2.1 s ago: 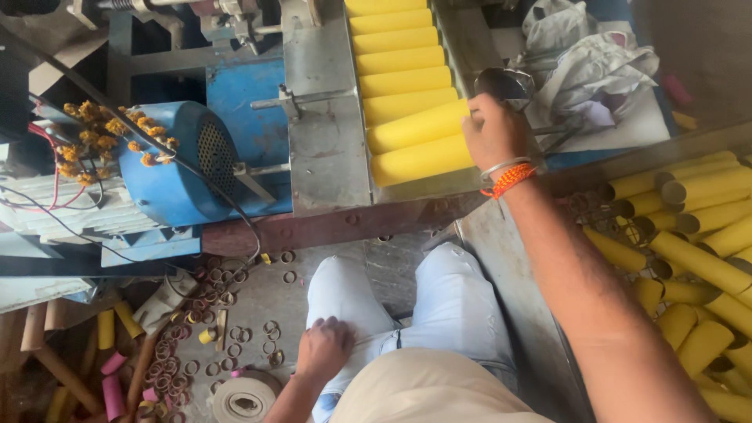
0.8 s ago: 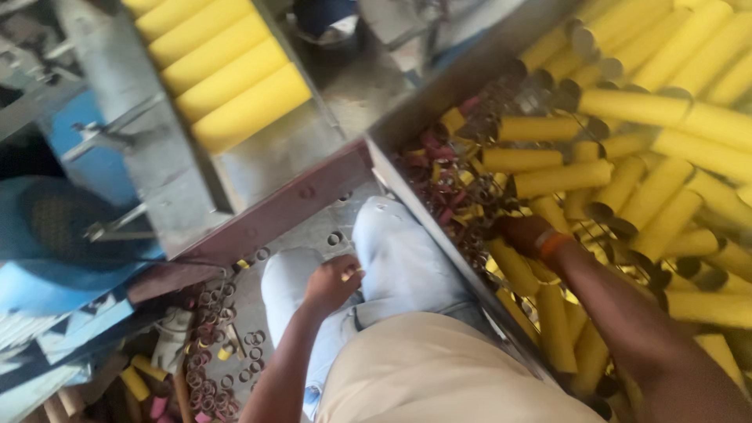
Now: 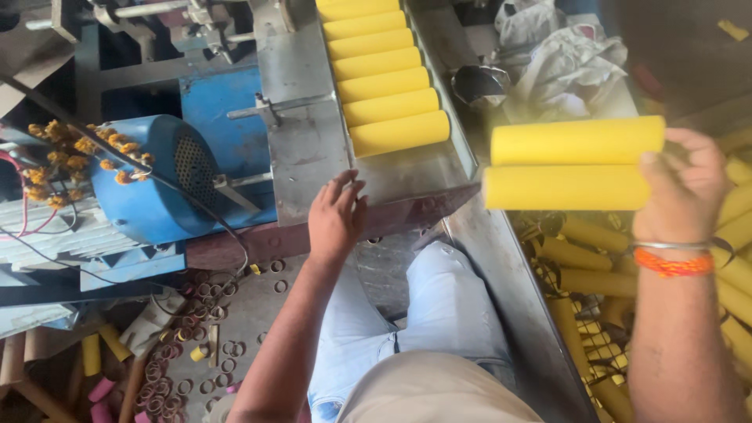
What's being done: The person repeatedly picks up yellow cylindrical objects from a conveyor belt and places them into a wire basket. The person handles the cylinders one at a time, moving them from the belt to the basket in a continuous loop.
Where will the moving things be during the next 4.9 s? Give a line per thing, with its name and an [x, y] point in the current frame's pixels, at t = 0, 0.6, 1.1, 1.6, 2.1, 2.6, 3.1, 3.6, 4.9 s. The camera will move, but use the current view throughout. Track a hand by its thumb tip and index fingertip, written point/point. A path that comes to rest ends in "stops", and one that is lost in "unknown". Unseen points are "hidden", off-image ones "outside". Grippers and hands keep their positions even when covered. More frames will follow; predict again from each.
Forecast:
pair of yellow tubes: [572, 165] [419, 143] [403, 136] [382, 58] stops
pair of yellow tubes: hidden hidden hidden [576, 277] [570, 268] [622, 202] [464, 164] [411, 156] [395, 111]
left hand: [363, 196]/[362, 181] [424, 184]/[396, 111] [433, 178]/[426, 113] [558, 255]/[566, 223] [555, 250]/[562, 226] [512, 230]/[509, 210] [375, 205]/[366, 196] [408, 189]/[390, 131] [541, 261]/[545, 231]
right hand: [646, 151]/[673, 130] [455, 121]/[456, 109] [602, 234]/[607, 228] [601, 291]/[629, 283] [598, 271]/[618, 257] [696, 207]/[719, 181] [521, 145]/[522, 121] [462, 136]/[463, 132] [577, 251]/[579, 242]

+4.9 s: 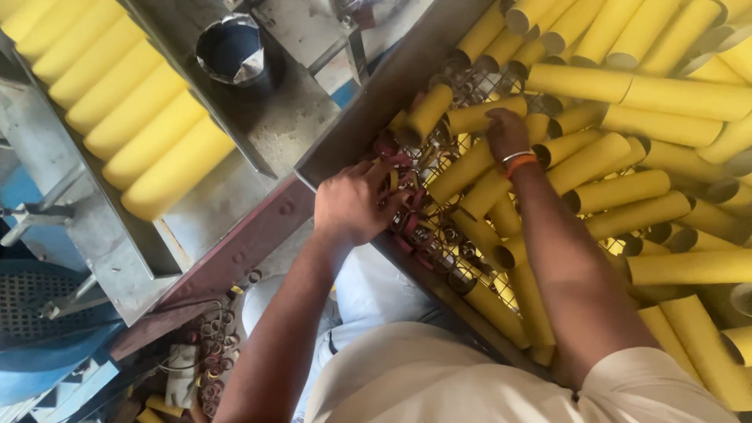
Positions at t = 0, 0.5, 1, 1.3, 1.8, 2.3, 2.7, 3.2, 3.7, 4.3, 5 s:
pair of yellow tubes: [476, 179] [492, 215] [375, 103] [272, 135] [239, 161] [116, 92] stops
pair of yellow tubes: hidden hidden hidden hidden hidden hidden hidden [432, 115] [423, 104] [219, 143] [195, 173]
left hand: [403, 196]/[393, 160] [403, 186]/[391, 161] [264, 231]/[238, 206] [192, 231]/[141, 210] [261, 198]/[197, 152] [380, 197]/[363, 148] [398, 201]/[393, 166] [398, 193]/[388, 171] [391, 183]/[371, 150] [228, 203]/[133, 160] [267, 178]/[222, 127]
right hand: [488, 120]/[487, 109] [484, 164]/[475, 161] [424, 55]/[417, 17] [288, 100]/[267, 66] [295, 113]/[286, 108] [475, 200]/[468, 188] [464, 198]/[454, 189] [444, 159]/[423, 132] [455, 78]/[448, 41] [245, 95]/[224, 71] [488, 146]/[492, 136]

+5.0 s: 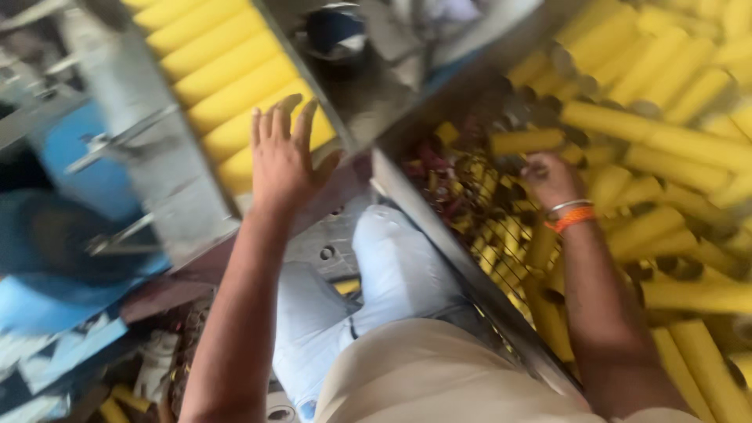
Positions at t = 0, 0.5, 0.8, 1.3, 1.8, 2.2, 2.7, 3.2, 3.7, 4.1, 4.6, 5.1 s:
pair of yellow tubes: [270, 141] [243, 105] stops
pair of yellow tubes: hidden hidden [533, 156] [507, 142] [435, 123] [298, 148] [275, 150] [251, 124] stops
pair of yellow tubes: hidden hidden hidden hidden hidden hidden hidden [497, 196] [478, 202] [472, 197] [439, 120] [279, 152]
left hand: [338, 156]/[314, 102] [469, 195]/[465, 159] [471, 197]/[462, 164] [466, 185]/[453, 151] [395, 221]/[342, 165] [335, 183]/[273, 116] [327, 180]/[279, 117] [475, 198]/[474, 168] [474, 197]/[469, 171] [468, 198]/[460, 168] [345, 223]/[342, 222] [309, 190]/[250, 124]
right hand: [523, 173]/[527, 165] [517, 189]/[514, 171] [495, 171]/[488, 145] [535, 133]/[531, 127] [496, 96]/[494, 91] [359, 119]/[333, 110] [492, 160]/[490, 149] [490, 224]/[515, 216] [502, 210]/[510, 193] [487, 193]/[500, 174] [515, 103]/[547, 51] [314, 110]/[309, 91]

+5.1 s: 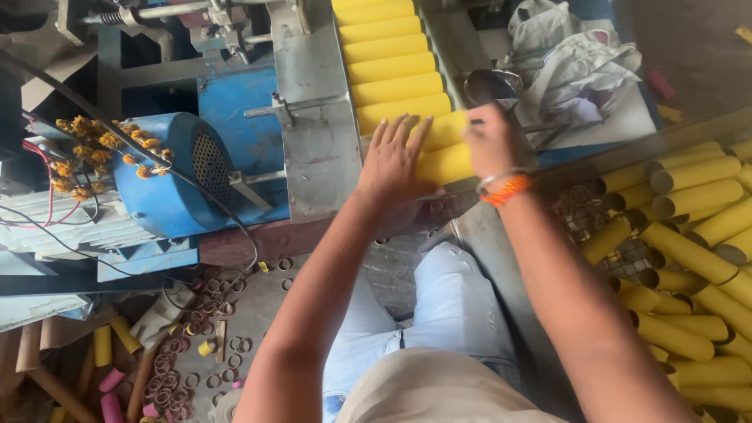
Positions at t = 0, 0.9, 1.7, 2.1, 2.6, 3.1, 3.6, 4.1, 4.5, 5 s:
pair of yellow tubes: [432, 149] [412, 74] stops
pair of yellow tubes: hidden hidden [535, 330] [670, 238] [513, 163] [435, 161] [429, 128] stops
pair of yellow tubes: hidden hidden hidden hidden hidden hidden hidden [595, 336] [580, 302] [601, 202]
left hand: [440, 191]/[426, 117] [575, 280]/[584, 245] [573, 273]/[568, 241] [551, 254]/[549, 235] [415, 223]/[407, 213] [428, 201]/[425, 132] [502, 225]/[517, 175] [557, 289]/[570, 257] [568, 283]/[575, 251] [485, 259]/[481, 239]
right hand: [467, 131]/[471, 115] [573, 306]/[605, 290] [571, 337]/[561, 328] [728, 261]/[731, 254] [569, 160]/[583, 139] [495, 155]/[493, 138] [624, 309]/[626, 302] [593, 331]/[613, 299] [611, 308]/[594, 286] [695, 208]/[695, 199]

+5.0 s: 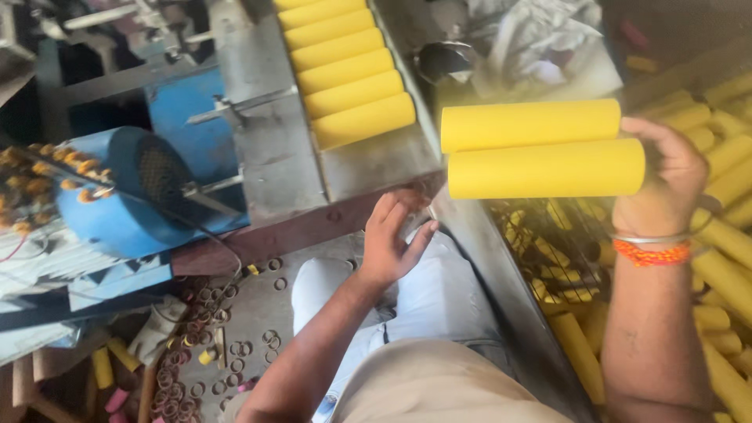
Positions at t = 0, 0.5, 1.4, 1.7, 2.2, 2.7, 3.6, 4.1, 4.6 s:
pair of yellow tubes: [538, 148] [447, 151] [355, 138] [349, 90] stops
pair of yellow tubes: hidden hidden hidden hidden [534, 367] [599, 356] [426, 110] [373, 134] [351, 94]
left hand: [433, 224]/[425, 204] [385, 222]/[370, 211] [429, 186]/[427, 129] [526, 243]/[531, 208] [526, 239]/[519, 215] [534, 236]/[510, 216] [352, 141]/[289, 84] [380, 179]/[363, 105] [508, 219]/[522, 166]
right hand: [627, 139]/[628, 130] [503, 132]/[502, 119] [577, 243]/[576, 232] [539, 296]/[546, 284] [523, 342]/[520, 314] [576, 302]/[554, 290] [477, 80]/[485, 55] [471, 111]/[474, 100] [552, 266]/[559, 261]

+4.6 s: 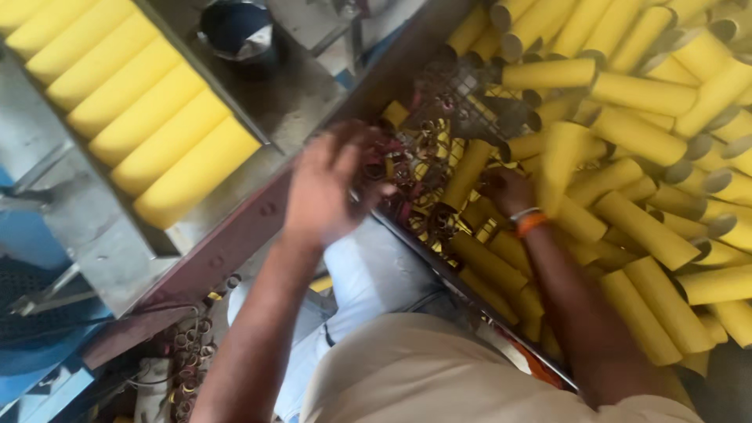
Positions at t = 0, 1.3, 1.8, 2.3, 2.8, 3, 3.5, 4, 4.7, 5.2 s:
pair of yellow tubes: hidden [441, 158] [436, 77] [209, 147] [189, 169] [156, 137] stops
pair of yellow tubes: hidden hidden hidden hidden hidden hidden [493, 218] [439, 135] [206, 164] [197, 168]
left hand: [385, 189]/[366, 130] [420, 194]/[405, 165] [316, 185]/[283, 147] [232, 184]/[152, 126] [262, 175]/[213, 123] [398, 196]/[384, 142] [426, 209]/[416, 174] [383, 194]/[363, 157] [201, 233]/[125, 215] [234, 199]/[170, 155]
right hand: [480, 178]/[485, 169] [478, 150]/[475, 150] [515, 54]/[511, 43] [236, 110]/[216, 104] [499, 149]/[492, 140] [483, 206]/[478, 187] [487, 206]/[475, 190] [511, 94]/[509, 85] [259, 98]/[242, 75] [324, 105]/[318, 91]

